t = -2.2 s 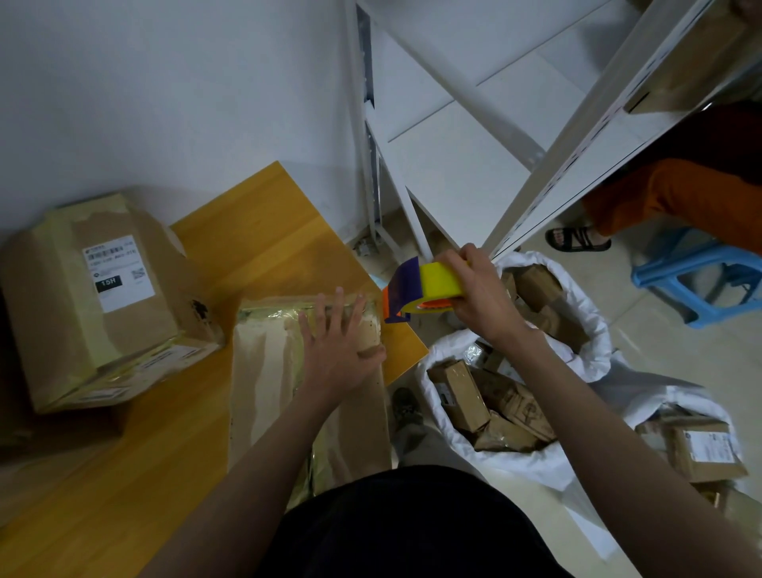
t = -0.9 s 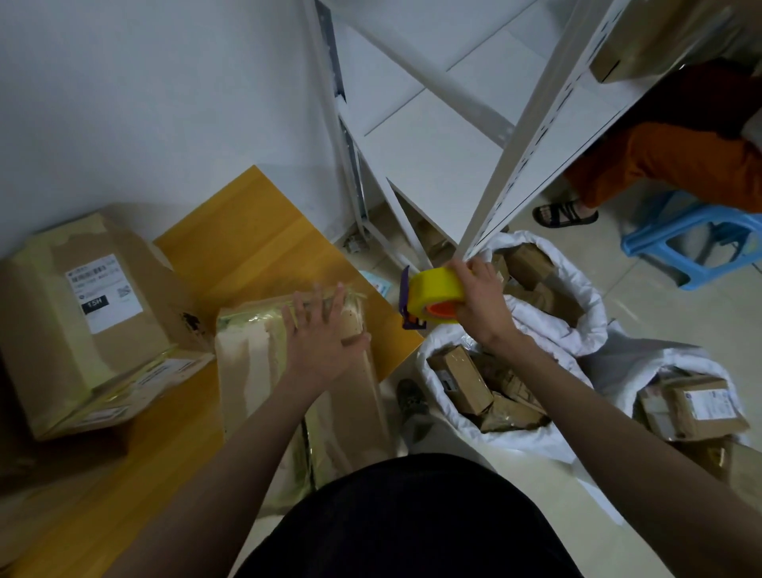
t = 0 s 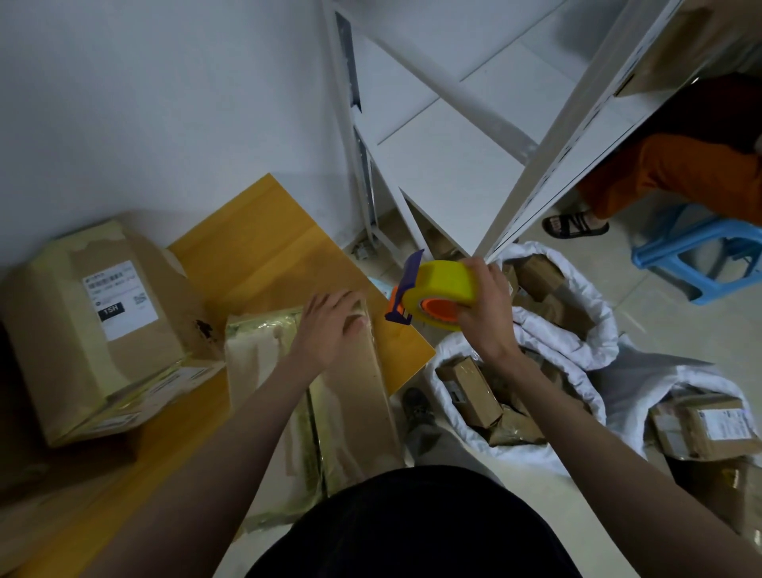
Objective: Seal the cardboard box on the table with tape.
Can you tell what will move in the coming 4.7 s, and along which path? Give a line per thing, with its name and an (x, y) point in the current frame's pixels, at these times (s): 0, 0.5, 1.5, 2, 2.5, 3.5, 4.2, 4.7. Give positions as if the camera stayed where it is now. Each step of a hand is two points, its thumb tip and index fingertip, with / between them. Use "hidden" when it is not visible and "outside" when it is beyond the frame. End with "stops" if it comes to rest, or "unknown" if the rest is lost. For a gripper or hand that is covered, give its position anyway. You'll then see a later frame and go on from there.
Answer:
blue and orange tape dispenser with yellow tape: (435, 291) (406, 285) (376, 303) (389, 306) (424, 302) (420, 307) (376, 303) (355, 298)
small worn cardboard box with torn patches: (312, 411) (307, 406) (300, 415) (310, 420) (315, 419) (313, 410) (291, 404) (272, 355)
left hand: (360, 316)/(361, 294) (308, 311)/(310, 303) (247, 326)/(235, 323) (248, 324)/(264, 319) (372, 311)/(363, 299) (253, 333)/(251, 323) (301, 405)/(302, 363) (307, 405)/(284, 333)
right hand: (445, 304)/(455, 269) (413, 291)/(434, 255) (401, 320)/(405, 277) (401, 315)/(421, 277) (440, 313)/(462, 278) (435, 315)/(456, 287) (388, 309)/(410, 275) (369, 305)/(381, 272)

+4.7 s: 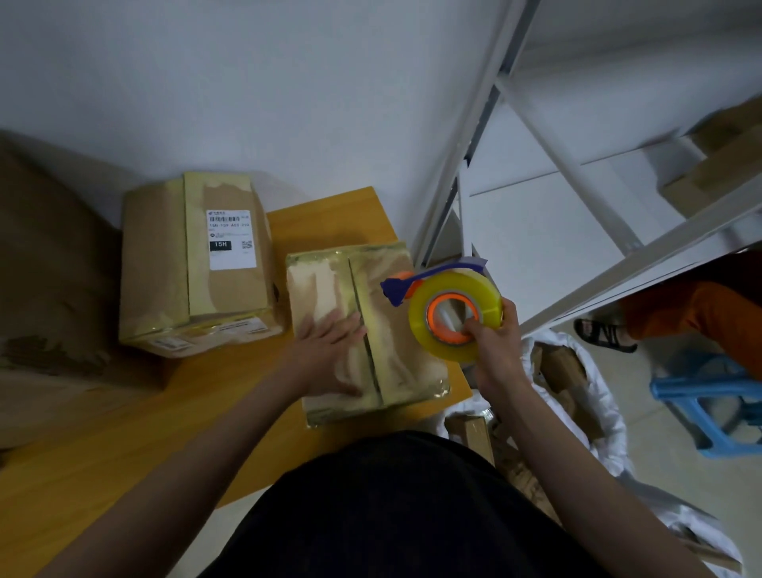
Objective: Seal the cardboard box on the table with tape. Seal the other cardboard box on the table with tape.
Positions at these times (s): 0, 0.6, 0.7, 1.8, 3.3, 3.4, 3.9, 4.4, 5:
blue and orange tape dispenser with yellow tape: (449, 310) (434, 305) (430, 300) (407, 243) (204, 277) (208, 288) (231, 307) (267, 316) (253, 336)
small worn cardboard box with torn patches: (364, 331) (354, 303) (354, 297) (346, 244) stops
cardboard box with white shipping label: (199, 263) (199, 263) (199, 263) (199, 263) (219, 313) (222, 318) (225, 316) (232, 325) (258, 398)
left hand: (364, 392)/(364, 319) (347, 391)/(329, 317) (344, 382)/(328, 306) (328, 315)/(313, 256) (227, 375)/(162, 332) (229, 379)/(166, 338) (197, 309)/(168, 255) (197, 317)/(176, 252) (200, 397)/(164, 357)
right hand: (461, 320)/(482, 296) (444, 316)/(460, 299) (439, 310)/(458, 293) (409, 248)/(432, 236) (196, 296)/(219, 263) (200, 306)/(224, 272) (223, 322)/(253, 295) (259, 350)/(288, 316) (251, 366)/(278, 320)

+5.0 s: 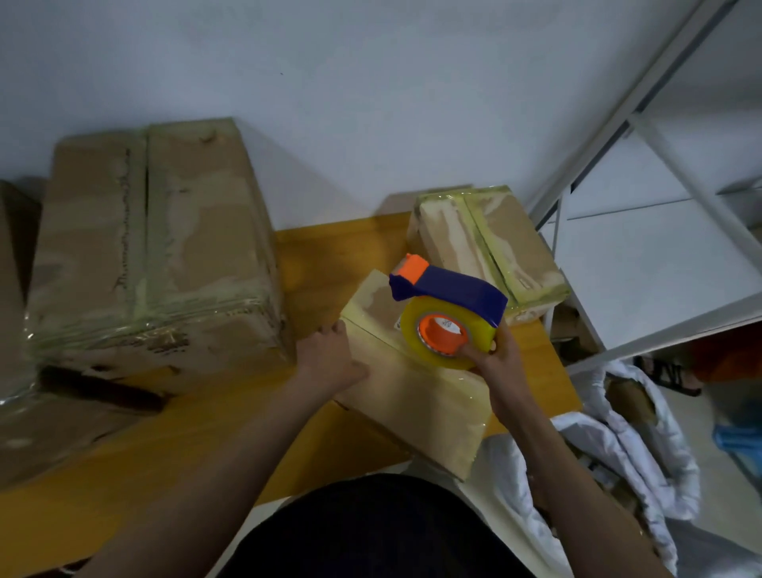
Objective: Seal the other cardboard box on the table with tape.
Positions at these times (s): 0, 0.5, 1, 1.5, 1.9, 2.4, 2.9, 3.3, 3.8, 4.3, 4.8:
blue and orange tape dispenser with yellow tape: (449, 313) (464, 326) (455, 332) (433, 330) (414, 348) (421, 356) (407, 361) (405, 362) (404, 361) (401, 356) (411, 356)
cardboard box with white shipping label: (414, 375) (419, 390) (415, 392) (415, 392) (415, 392) (415, 392) (415, 392) (415, 392) (414, 390) (412, 385) (409, 380)
left hand: (373, 365)/(336, 327) (360, 372)/(338, 352) (383, 299)/(389, 314) (362, 322)/(364, 316) (347, 326)/(353, 335) (330, 325)/(328, 332) (326, 330)/(323, 339) (332, 342)/(332, 348) (331, 343)/(336, 350) (351, 334)/(350, 340) (346, 324)/(346, 329)
right hand: (450, 338)/(471, 302) (466, 358)/(476, 320) (464, 365)/(468, 328) (448, 357)/(461, 312) (429, 370)/(448, 328) (433, 382)/(452, 341) (420, 388)/(438, 349) (417, 387)/(435, 348) (414, 386)/(435, 349) (410, 375)/(432, 342) (422, 381)/(446, 343)

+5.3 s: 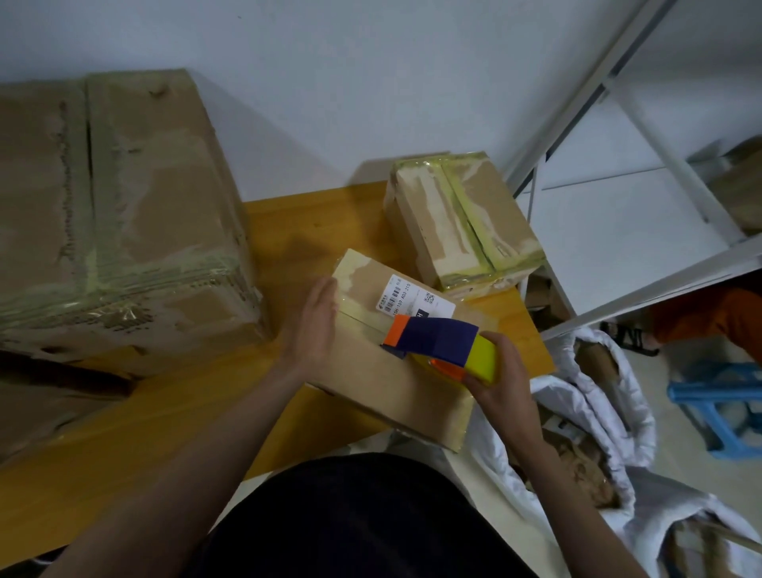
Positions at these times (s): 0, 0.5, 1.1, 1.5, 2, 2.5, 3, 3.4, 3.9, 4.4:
blue and orange tape dispenser with yellow tape: (442, 347) (443, 342) (403, 302) (461, 337) (455, 338) (452, 336) (532, 379) (502, 379) (495, 381) (514, 383)
cardboard box with white shipping label: (395, 349) (388, 344) (361, 303) (361, 303) (361, 305) (362, 302) (365, 301) (368, 303) (372, 303) (377, 304)
left hand: (333, 303)/(331, 280) (381, 366)/(367, 316) (353, 319)/(344, 270) (353, 320)/(344, 269) (401, 362)/(389, 304) (423, 378)/(390, 309) (423, 378)/(388, 304) (423, 379)/(390, 303) (423, 378)/(390, 303) (431, 344)/(412, 296)
right hand: (455, 373)/(475, 338) (450, 358)/(480, 338) (414, 328)/(436, 304) (471, 358)/(497, 338) (462, 360)/(488, 338) (456, 361)/(480, 321) (532, 398)/(563, 346) (509, 402)/(505, 356) (499, 387)/(469, 356) (510, 379)/(518, 347)

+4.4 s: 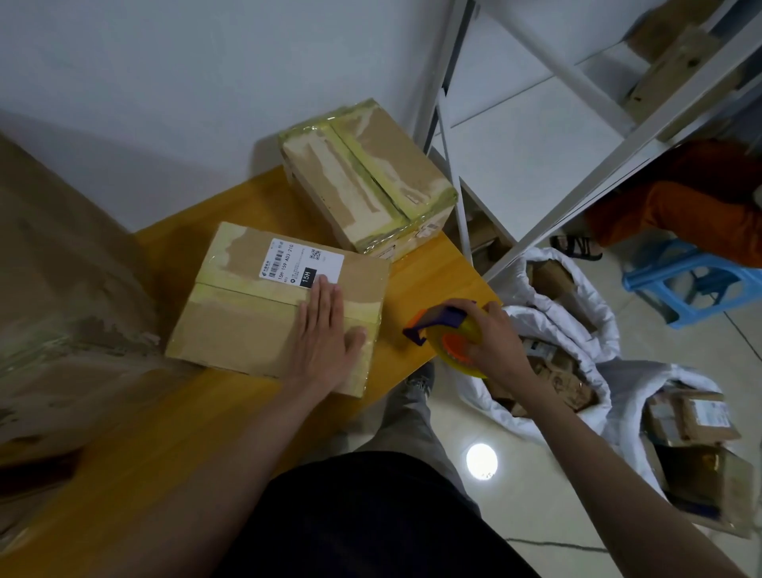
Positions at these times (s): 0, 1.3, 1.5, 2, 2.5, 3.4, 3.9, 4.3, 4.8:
blue and orange tape dispenser with yellow tape: (452, 337) (397, 295) (392, 299) (398, 281) (373, 266) (328, 263) (320, 263) (314, 250) (311, 246)
cardboard box with white shipping label: (281, 307) (266, 326) (269, 328) (288, 342) (299, 370) stops
left hand: (362, 325)/(330, 283) (334, 350)/(302, 305) (282, 302)/(236, 269) (297, 312)/(252, 241) (325, 345)/(311, 262) (258, 255)/(268, 271) (260, 279)/(260, 277) (238, 273)/(235, 263) (213, 275)/(206, 276)
right hand: (448, 334)/(447, 300) (419, 316)/(409, 261) (415, 316)/(405, 262) (420, 299)/(417, 241) (400, 285)/(389, 226) (349, 276)/(342, 228) (346, 276)/(336, 221) (329, 261)/(336, 195) (315, 263)/(325, 203)

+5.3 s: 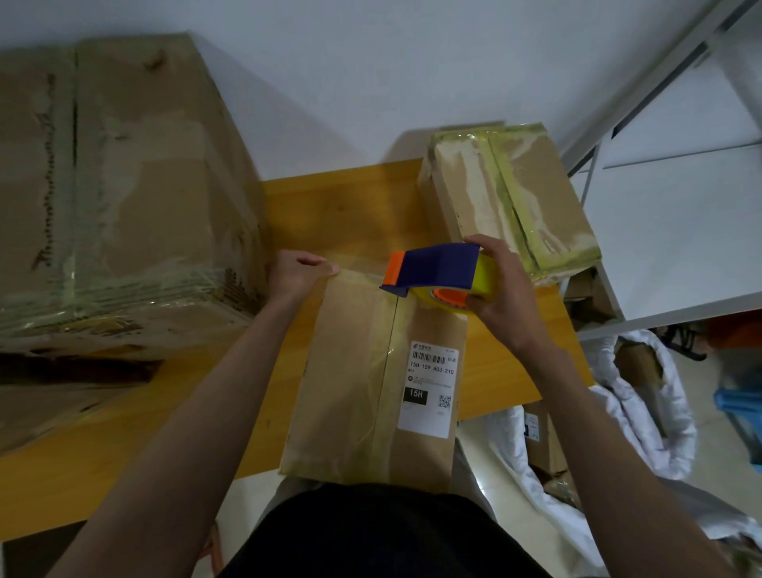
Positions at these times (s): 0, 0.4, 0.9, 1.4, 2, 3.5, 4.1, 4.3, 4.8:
blue and orange tape dispenser with yellow tape: (442, 275) (443, 276) (448, 279) (452, 303) (496, 318) (559, 346) (551, 370) (547, 363) (547, 348)
cardboard box with white shipping label: (379, 381) (379, 381) (376, 382) (369, 391) stops
left hand: (341, 267)/(327, 266) (340, 265)/(320, 250) (370, 305)/(348, 267) (373, 323)/(355, 277) (382, 325)/(370, 278) (436, 350)/(431, 300) (451, 353)/(457, 313) (472, 352)/(464, 337) (470, 335)/(477, 318)
right hand: (443, 295)/(466, 240) (444, 297)/(474, 253) (458, 299)/(481, 272) (465, 322)/(489, 302) (515, 334)/(539, 313) (576, 363)/(598, 335) (567, 399)/(582, 359) (563, 384)/(579, 351) (549, 365)/(583, 338)

